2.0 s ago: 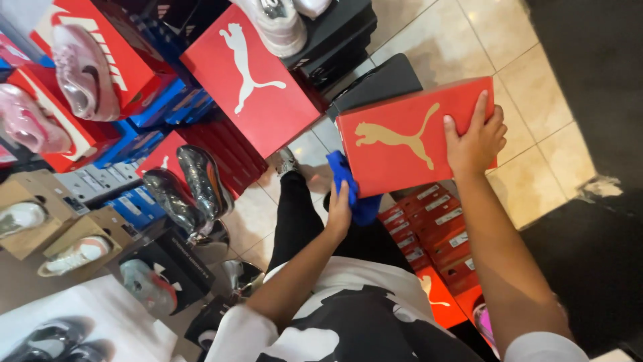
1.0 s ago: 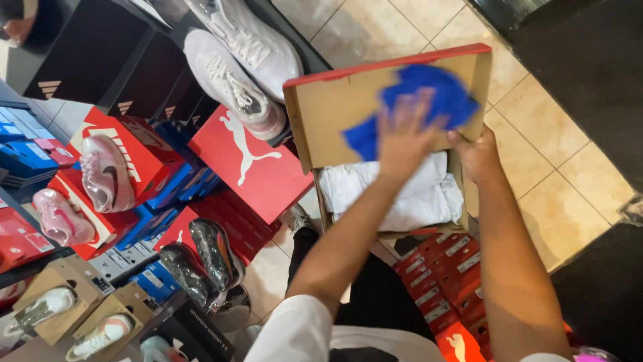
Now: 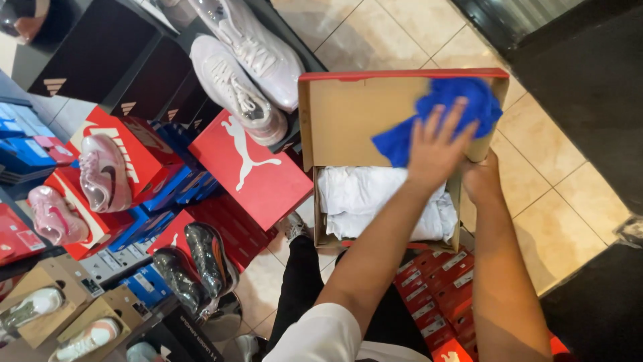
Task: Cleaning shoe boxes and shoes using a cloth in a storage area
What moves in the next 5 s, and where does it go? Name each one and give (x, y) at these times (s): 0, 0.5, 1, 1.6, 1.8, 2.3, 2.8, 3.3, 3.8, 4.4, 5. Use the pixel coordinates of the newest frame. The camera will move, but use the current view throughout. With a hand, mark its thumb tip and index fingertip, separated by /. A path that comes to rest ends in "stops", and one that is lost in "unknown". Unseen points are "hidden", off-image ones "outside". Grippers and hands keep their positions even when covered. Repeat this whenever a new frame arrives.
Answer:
blue cloth: (447, 116) (463, 124) (453, 141) (269, 237) (262, 250) (289, 226) (292, 236) (264, 332) outside (387, 341) (430, 244)
red shoe box with gold Puma logo: (392, 163) (394, 165) (401, 158) (413, 200) (395, 211) (383, 200) (379, 203) (373, 333) outside outside (468, 308)
left hand: (461, 130)/(470, 120) (472, 141)/(488, 131) (470, 161)/(481, 154) (269, 212)/(276, 216) (275, 222)/(279, 231) (318, 194)/(314, 183) (322, 208)/(316, 193) (314, 308)/(322, 281) outside outside/(444, 329) (468, 268)/(474, 246)
right hand: (453, 154)/(464, 137) (458, 157)/(464, 143) (457, 157)/(462, 146) (520, 214)/(496, 188) (479, 220)/(473, 203) (429, 218)/(447, 209) (427, 220)/(435, 219) outside outside outside outside

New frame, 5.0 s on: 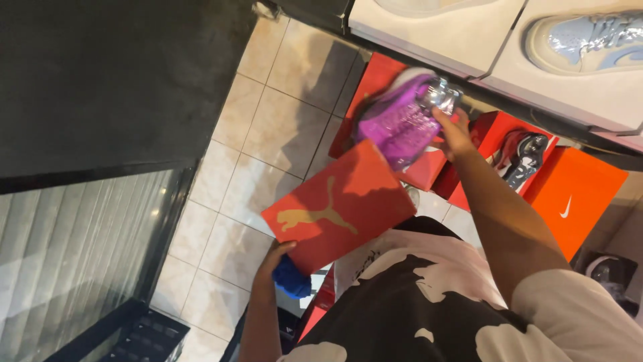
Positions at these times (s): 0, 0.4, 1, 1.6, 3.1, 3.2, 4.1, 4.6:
blue cloth: (291, 279) (251, 220) (317, 111) (318, 98) (407, 247) (384, 287) (345, 316) (340, 317)
red shoe box with gold Puma logo: (338, 207) (315, 166) (393, 105) (388, 88) (384, 101) stops
pair of purple sneakers in plastic wrap: (404, 119) (477, 159) (496, 207) (434, 129) (405, 106) stops
left hand: (298, 245)/(292, 226) (267, 189)/(265, 174) (347, 95)/(345, 84) (353, 75)/(349, 60) (394, 284)/(390, 273) (378, 324)/(370, 316) outside (310, 361)/outside
right hand: (435, 106)/(458, 109) (516, 161)/(513, 158) (555, 219)/(526, 196) (488, 129)/(481, 150) (418, 258)/(408, 237) (396, 291)/(390, 267) (340, 313)/(339, 311) (334, 318)/(336, 313)

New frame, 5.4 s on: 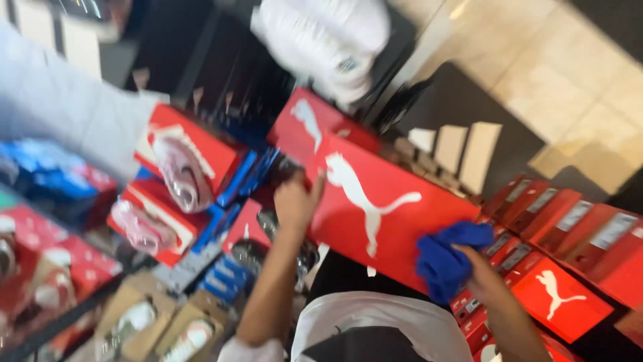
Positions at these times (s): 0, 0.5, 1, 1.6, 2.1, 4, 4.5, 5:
blue cloth: (449, 259) (549, 202) (534, 123) (520, 85) (584, 115) (491, 165) (540, 168) (523, 187)
red shoe box with white Puma logo: (387, 211) (516, 138) (533, 116) (512, 115) (523, 125) (478, 127) (496, 122) (491, 124)
left hand: (325, 170)/(308, 182) (455, 92)/(424, 89) (456, 70)/(440, 65) (461, 77)/(435, 66) (458, 79)/(430, 73) (439, 64)/(419, 66) (470, 69)/(436, 66) (467, 69)/(434, 67)
right hand: (454, 240)/(450, 238) (565, 189)/(549, 186) (477, 108)/(499, 74) (521, 62)/(516, 69) (582, 89)/(566, 106) (450, 168)/(464, 138) (551, 161)/(535, 162) (534, 182)/(522, 180)

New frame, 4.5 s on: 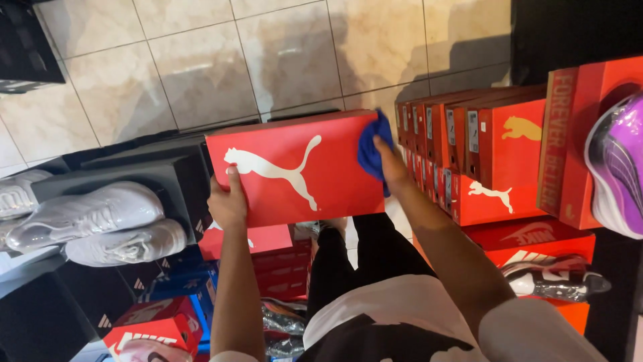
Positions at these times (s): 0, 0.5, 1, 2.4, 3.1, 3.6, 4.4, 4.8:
blue cloth: (375, 149) (384, 162) (377, 231) (338, 227) (214, 157) (231, 225) (269, 234) (291, 219)
red shoe box with white Puma logo: (296, 169) (297, 169) (293, 178) (288, 171) (293, 170) (292, 167) (294, 163) (290, 192)
left hand: (232, 168)/(221, 173) (233, 167)/(221, 173) (282, 231)/(266, 200) (316, 215)/(325, 205) (218, 163)/(227, 163) (218, 229)/(231, 222) (271, 225)/(275, 215) (280, 217)/(283, 207)
right hand: (372, 144)/(372, 142) (388, 152)/(379, 158) (394, 224)/(398, 216) (273, 163)/(280, 123) (280, 160)/(282, 125) (280, 157)/(283, 120) (290, 154)/(289, 120) (297, 174)/(274, 153)

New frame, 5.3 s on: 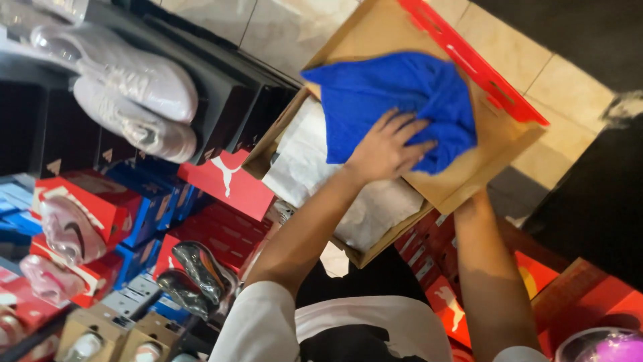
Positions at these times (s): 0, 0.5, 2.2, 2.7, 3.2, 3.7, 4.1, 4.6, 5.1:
blue cloth: (397, 109) (451, 122) (462, 129) (461, 132) (214, 175) (225, 182) (253, 183) (334, 163) (448, 113)
red shoe box with white Puma logo: (367, 146) (368, 138) (373, 140) (369, 140) (358, 181) (341, 178) (343, 182) (447, 130) (515, 104)
left hand: (420, 151)/(438, 134) (482, 162)/(493, 130) (426, 131)/(450, 118) (469, 166)/(484, 142) (210, 165)/(220, 148) (248, 170)/(237, 139) (267, 161)/(261, 149) (354, 127)/(339, 134) (459, 87)/(445, 97)
right hand: (516, 139)/(480, 103) (488, 161)/(474, 144) (494, 176)/(486, 152) (500, 181)/(499, 137) (449, 271)/(450, 231) (381, 215)/(411, 210) (378, 207)/(402, 209) (522, 167)/(526, 162) (578, 121)/(573, 124)

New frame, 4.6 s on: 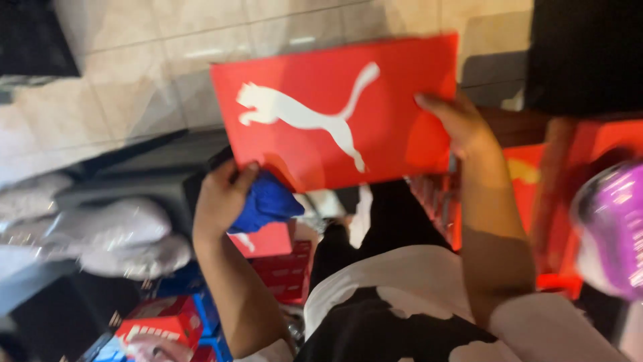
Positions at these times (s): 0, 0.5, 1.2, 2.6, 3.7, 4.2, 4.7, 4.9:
blue cloth: (263, 203) (363, 71) (398, 105) (399, 28) (290, 260) (288, 242) (311, 229) (331, 243)
red shoe box with white Puma logo: (337, 113) (414, 21) (441, 59) (446, 69) (446, 69) hidden hidden hidden
red shoe box with white Puma logo: (261, 239) (261, 239) (261, 239) (261, 239) (261, 239) (239, 221) (264, 214) (274, 227)
left hand: (256, 169)/(255, 178) (356, 45)/(352, 60) (389, 88)/(388, 92) (386, 17)/(391, 20) (262, 247)/(257, 243) (225, 228)/(200, 233) (229, 225)/(226, 229) (231, 241)/(227, 243)
right hand: (416, 98)/(427, 84) outside (485, 39)/(492, 30) (415, 37)/(409, 32) (274, 251)/(266, 246) (277, 228)/(280, 233) (300, 220)/(308, 225) (319, 229)/(325, 233)

